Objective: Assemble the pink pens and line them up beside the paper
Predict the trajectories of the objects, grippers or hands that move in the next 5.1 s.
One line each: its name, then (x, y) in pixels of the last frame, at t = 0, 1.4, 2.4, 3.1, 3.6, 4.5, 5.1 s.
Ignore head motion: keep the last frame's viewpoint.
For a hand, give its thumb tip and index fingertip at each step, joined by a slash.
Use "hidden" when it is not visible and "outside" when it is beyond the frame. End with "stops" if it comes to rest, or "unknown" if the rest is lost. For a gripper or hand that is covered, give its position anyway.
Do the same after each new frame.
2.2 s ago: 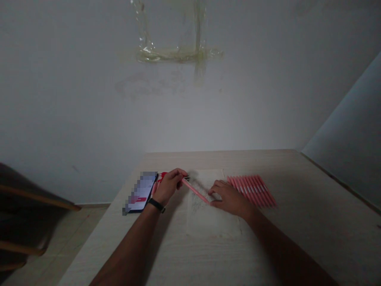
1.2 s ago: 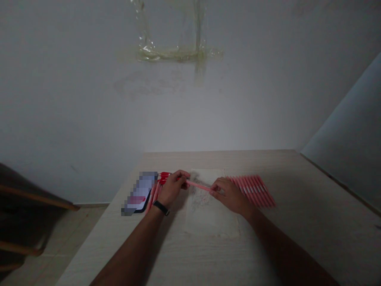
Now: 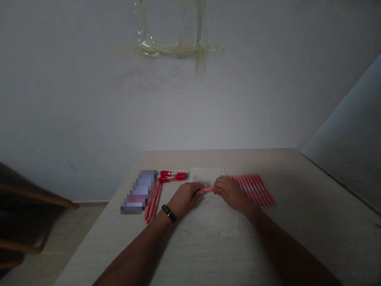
pink pen front barrel: (202, 191) (204, 190) (203, 191) (201, 190) (199, 182) (198, 183) hidden
pink pen rear barrel: (213, 189) (213, 188) (214, 192) (217, 193) (222, 183) (221, 186) (217, 190)
white pen refill: hidden hidden hidden (208, 191) (213, 179) (210, 182) (212, 192)
left hand: (207, 191)/(206, 196) (206, 190)/(207, 191) (204, 193)/(207, 193) (203, 191)/(205, 187) (201, 185)/(200, 183) (201, 185)/(200, 179) (206, 195)/(209, 194)
right hand: (212, 189)/(216, 194) (215, 187)/(216, 190) (212, 192)/(213, 193) (216, 195)/(208, 191) (224, 186)/(217, 182) (221, 190)/(215, 186) (216, 192)/(214, 193)

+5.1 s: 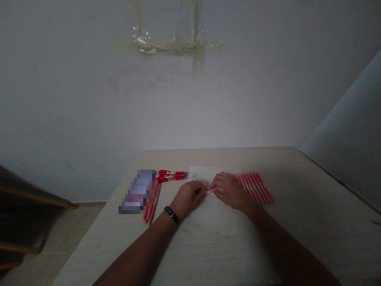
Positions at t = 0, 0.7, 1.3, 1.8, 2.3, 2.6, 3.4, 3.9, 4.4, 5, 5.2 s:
pink pen rear barrel: (216, 189) (220, 183) (220, 182) (219, 184) (218, 185) (220, 184) (218, 187) stops
white pen refill: (210, 191) (210, 187) (206, 184) (207, 185) (206, 186) (207, 186) (206, 187) (206, 186) (208, 189) (210, 194) (209, 195)
left hand: (205, 194)/(208, 193) (203, 192)/(204, 193) (200, 188)/(200, 190) (200, 190)/(200, 192) (200, 190)/(201, 192) (199, 191)/(201, 193) (199, 191)/(200, 192) (199, 190)/(199, 192) (201, 193)/(201, 195) (206, 194)/(205, 194) (200, 188)/(200, 186)
right hand: (215, 191)/(213, 192) (219, 185)/(215, 184) (218, 183)/(217, 182) (218, 186)/(215, 185) (219, 186)/(215, 185) (218, 185)/(216, 182) (224, 184)/(224, 184) (224, 190)/(224, 190) (216, 187)/(215, 185) (216, 194)/(215, 194) (219, 194)/(218, 196)

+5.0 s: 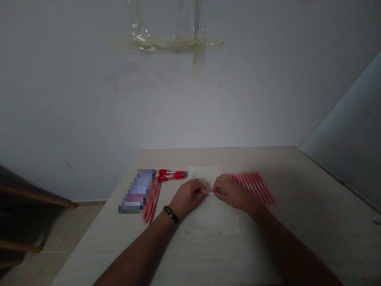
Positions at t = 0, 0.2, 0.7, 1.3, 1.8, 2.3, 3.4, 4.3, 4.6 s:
left hand: (206, 193)/(206, 193) (200, 188)/(200, 186) (199, 192)/(199, 184) (201, 191)/(199, 184) (204, 190)/(207, 187) (204, 185)/(203, 178) (205, 187)/(203, 186) stops
right hand: (216, 194)/(215, 194) (219, 194)/(218, 195) (218, 195)/(218, 195) (218, 188)/(219, 190) (214, 185)/(213, 182) (214, 182)/(216, 180) (210, 189)/(211, 185) (212, 193)/(215, 193) (212, 192)/(216, 193)

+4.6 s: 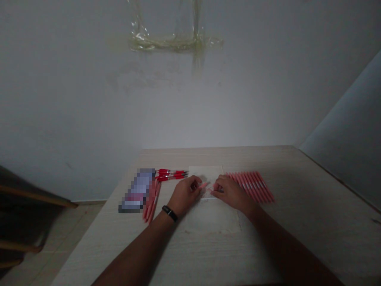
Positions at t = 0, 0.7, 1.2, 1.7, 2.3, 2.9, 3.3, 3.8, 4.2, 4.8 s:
left hand: (203, 187)/(202, 185) (203, 187)/(206, 183) (203, 186)/(203, 181) (200, 190)/(201, 187) (201, 185)/(201, 182) (204, 187)/(203, 184) (207, 184)/(205, 180) (204, 190)/(206, 182) (203, 186)/(203, 180) (193, 175)/(191, 182)
right hand: (212, 192)/(216, 192) (210, 187)/(210, 187) (210, 190)/(210, 188) (213, 186)/(215, 188) (211, 190)/(212, 191) (216, 184)/(217, 186) (216, 184)/(217, 186) (217, 182)/(218, 185) (221, 180)/(222, 183) (228, 172)/(231, 178)

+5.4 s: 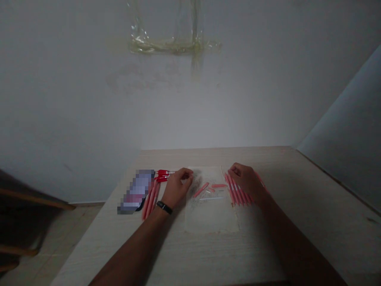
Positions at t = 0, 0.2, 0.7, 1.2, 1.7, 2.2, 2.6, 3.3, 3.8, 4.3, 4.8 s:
small metal pen spring: (208, 191) (208, 191) (208, 191) (208, 191) (208, 191) (208, 191) (210, 191) (209, 183) (209, 183) hidden hidden
left hand: (192, 178)/(193, 176) (192, 178)/(193, 172) (192, 177)/(193, 171) (193, 179)/(195, 173) (201, 185)/(203, 181) (206, 189)/(208, 187) (206, 190)/(207, 189) (204, 184)/(204, 184) (204, 185)/(203, 186) (205, 187)/(205, 188) (207, 188)/(206, 188)
right hand: (231, 172)/(233, 176) (232, 171)/(232, 174) (232, 171)/(232, 174) (233, 173)/(230, 173) (223, 181)/(222, 183) (215, 189)/(216, 191) (215, 191)/(214, 192) (217, 185)/(215, 183) (215, 185)/(213, 185) (212, 187)/(211, 188) (209, 190)/(209, 189)

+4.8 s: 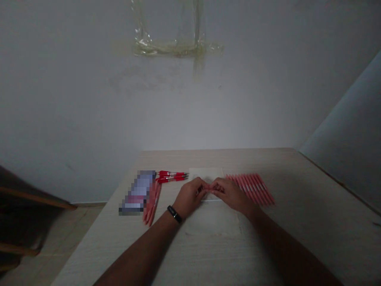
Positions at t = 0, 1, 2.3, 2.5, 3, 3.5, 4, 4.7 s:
pink pen front barrel: (206, 190) (205, 188) (206, 188) (207, 188) (206, 186) (199, 183) (197, 184) (201, 187)
left hand: (208, 190)/(208, 190) (205, 191)/(204, 190) (204, 190)/(207, 187) (204, 191)/(209, 187) (204, 190)/(208, 186) (201, 185)/(199, 182) (200, 187)/(202, 184) (204, 188)/(200, 191)
right hand: (210, 192)/(210, 191) (213, 189)/(213, 189) (219, 183)/(218, 182) (218, 184)/(217, 183) (219, 184)/(214, 179) (221, 182)/(218, 181) (221, 183)/(218, 182) (222, 183)/(220, 185)

